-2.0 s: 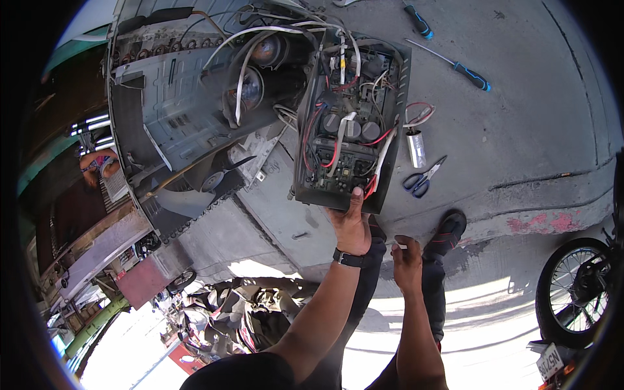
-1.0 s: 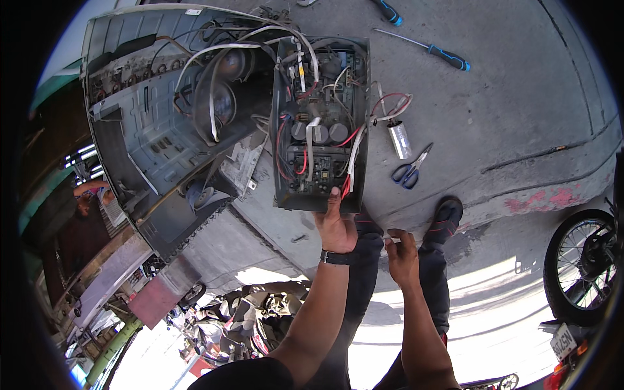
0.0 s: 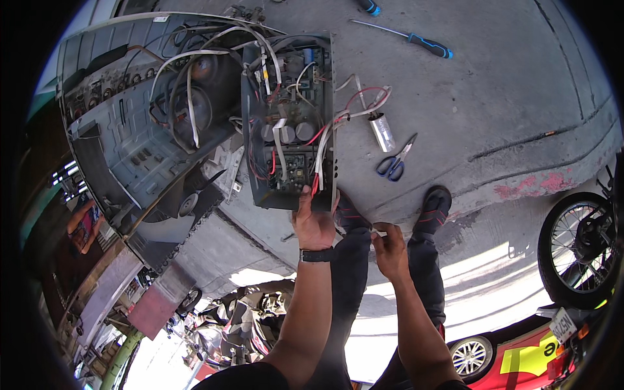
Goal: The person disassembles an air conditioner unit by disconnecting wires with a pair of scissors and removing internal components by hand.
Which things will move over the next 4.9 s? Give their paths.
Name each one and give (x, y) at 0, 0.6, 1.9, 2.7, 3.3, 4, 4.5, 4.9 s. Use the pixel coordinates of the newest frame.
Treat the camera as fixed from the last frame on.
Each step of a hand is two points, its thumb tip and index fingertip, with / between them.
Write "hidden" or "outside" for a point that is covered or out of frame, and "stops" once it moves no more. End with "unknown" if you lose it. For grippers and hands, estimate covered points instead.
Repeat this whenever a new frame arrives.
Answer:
control box with circuit board: (289, 122) (289, 121) (308, 129) stops
silver cylindrical capacitor: (382, 132) (382, 132) (384, 208) (365, 227) (362, 236) (363, 239) stops
blue-handled scissors: (398, 159) (398, 159) (398, 159) (406, 168) (386, 219) (381, 206) (397, 221) (380, 202)
left hand: (304, 190)/(306, 181) (304, 191)/(305, 181) (384, 192)/(379, 181) (370, 209)/(360, 200) (367, 218)/(353, 207) (367, 223)/(360, 211) (372, 225)/(362, 208) (372, 227)/(370, 211)
right hand: (375, 235)/(378, 226) (376, 233)/(379, 225) (375, 217)/(394, 199) (399, 181)/(412, 171) (380, 220)/(387, 223) (379, 219)/(388, 207) (392, 230)/(407, 224) (380, 218)/(389, 205)

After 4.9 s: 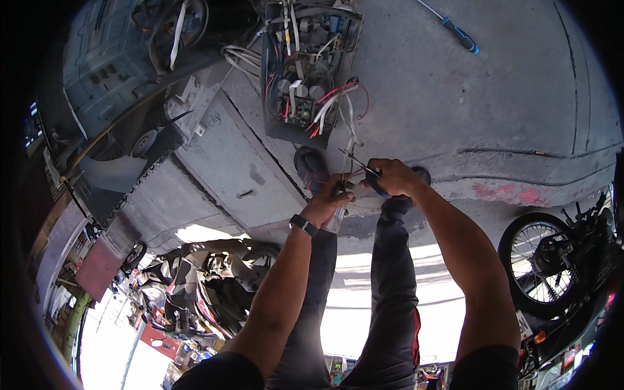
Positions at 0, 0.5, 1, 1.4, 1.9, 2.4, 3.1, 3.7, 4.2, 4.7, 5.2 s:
control box with circuit board: (307, 74) (307, 74) (307, 74) (307, 74) (307, 74) (316, 72) (361, 67) stops
silver cylindrical capacitor: (335, 212) (345, 210) (341, 211) (318, 190) (417, 91) (451, 93) stops
blue-handled scissors: (369, 171) (376, 200) (365, 183) (387, 182) (455, 139) (456, 123) (444, 121) (399, 202) (369, 192) (365, 185) (358, 182)
left hand: (352, 196)/(350, 179) (354, 198)/(351, 180) (351, 204)/(354, 182) (326, 185)/(324, 165) (421, 95)/(408, 68) (282, 86)/(263, 71) (332, 94)/(315, 79) outside outside/(263, 1) outside/(249, 12) (135, 14)/(140, 5)
right hand: (363, 188)/(372, 176) (373, 218)/(387, 202) (364, 203)/(370, 187) (390, 198)/(394, 187) (442, 143)/(459, 138) (444, 120)/(457, 123) (434, 120)/(444, 119) (390, 197)/(395, 193) (357, 194)/(365, 186) (353, 185)/(359, 183) (346, 179)/(352, 175)

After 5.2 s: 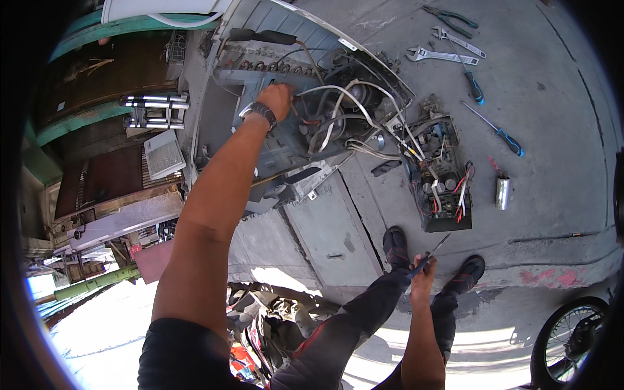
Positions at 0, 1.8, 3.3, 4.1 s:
short white sleeved cable: (336, 89) (337, 95) (381, 165) (370, 150)
black sleeved cable: hidden (375, 122) (375, 122) (371, 148)
left hand: (293, 97)/(294, 90) (288, 93)/(286, 92) (392, 210)/(395, 199) (330, 161)/(329, 158)

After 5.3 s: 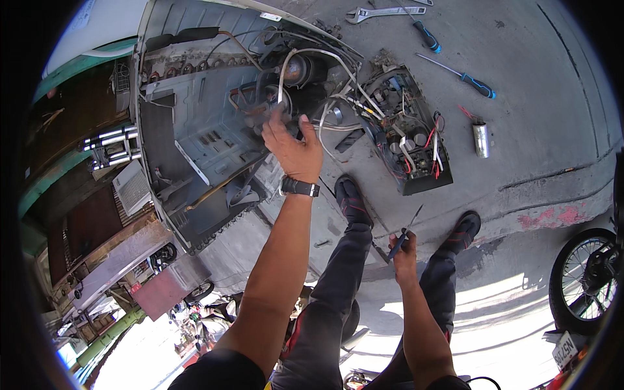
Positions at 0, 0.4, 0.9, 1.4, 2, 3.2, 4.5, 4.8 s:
blue-handled scissors: (405, 234) (400, 237) (403, 232) (399, 232) (400, 229) (417, 209) (441, 226) (425, 240)
long white sleeved cable: (312, 51) (312, 52) (322, 50) (324, 52) (317, 55) (339, 90) (330, 99) (327, 100)
black sleeved cable: (307, 105) (296, 146) stops
left hand: (301, 117)/(280, 105) (382, 116)/(375, 118) (360, 118)/(364, 121) (359, 120)/(360, 125) (380, 115)/(379, 114) (380, 146)/(384, 147) (405, 203)/(388, 183) (383, 194)/(372, 185)
right hand: (392, 236)/(402, 231) (389, 237)/(399, 232) (392, 234)/(399, 230) (391, 233)/(394, 230) (392, 230)/(394, 228) (408, 207)/(412, 205) (424, 222)/(429, 215) (412, 237)/(415, 230)

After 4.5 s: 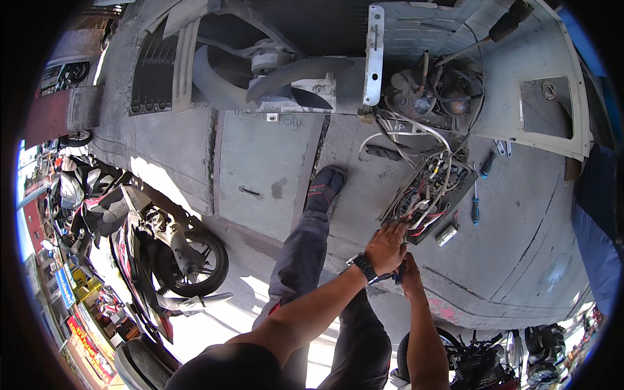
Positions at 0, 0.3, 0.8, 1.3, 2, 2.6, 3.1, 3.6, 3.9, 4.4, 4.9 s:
blue-handled scissors: (401, 270) (377, 269) (400, 248) (378, 241) (408, 204) (413, 206) (402, 213) (393, 210) (410, 214) (466, 173) (466, 144)
long white sleeved cable: (441, 141) (444, 145) (449, 164) (437, 161) (434, 159) (434, 159) (443, 145) (450, 159) (444, 178) (443, 179) (445, 184)
left hand: (406, 244)/(406, 222) (403, 228)/(397, 214) (408, 214)/(408, 205) (392, 182)/(387, 184) (386, 180)/(383, 181) (386, 176)/(384, 177) (403, 150)/(397, 153) (432, 137)/(424, 145) (422, 150)/(411, 162) (428, 193)/(422, 183) (425, 191)/(421, 181)
right hand: (392, 260)/(394, 256) (370, 261)/(371, 256) (395, 248)/(391, 244) (375, 241)/(368, 238) (414, 199)/(398, 200) (410, 202)/(404, 204) (397, 210)/(392, 210) (393, 208)/(383, 204) (403, 215)/(417, 211) (453, 174)/(470, 168) (457, 140)/(465, 136)

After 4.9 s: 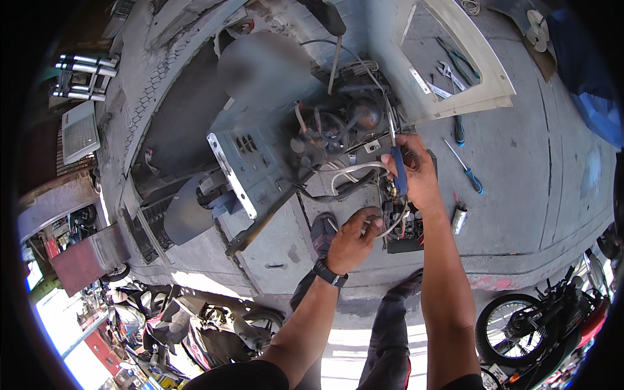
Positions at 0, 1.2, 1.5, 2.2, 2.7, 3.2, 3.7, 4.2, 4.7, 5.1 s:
control box with circuit board: (402, 207) (402, 207) (402, 207) (402, 207) (402, 207) (402, 207) (412, 202) (452, 214) (434, 207) (430, 209)
blue-handled scissors: (396, 152) (419, 193) (413, 226) (398, 201) (372, 208) (390, 208) (410, 198) (484, 215) (457, 217) (408, 228)
long white sleeved cable: (400, 200) (390, 198) (349, 177) (305, 178) (305, 182) (291, 157) (304, 165) (323, 176) (357, 168) (357, 168)
left hand: (380, 221)/(376, 211) (385, 225)/(376, 224) (333, 203)/(342, 211) (279, 225)/(301, 218) (281, 230)/(300, 235) (271, 223)/(290, 211) (289, 221)/(308, 211) (319, 204)/(327, 201) (372, 220)/(378, 213) (383, 202)/(375, 183)
right hand: (382, 156)/(392, 143) (406, 201)/(414, 178) (410, 225)/(403, 220) (393, 196)/(384, 200) (373, 204)/(361, 201) (381, 205)/(385, 198) (400, 193)/(402, 190) (481, 206)/(482, 206) (452, 210)/(450, 208) (399, 225)/(400, 223)

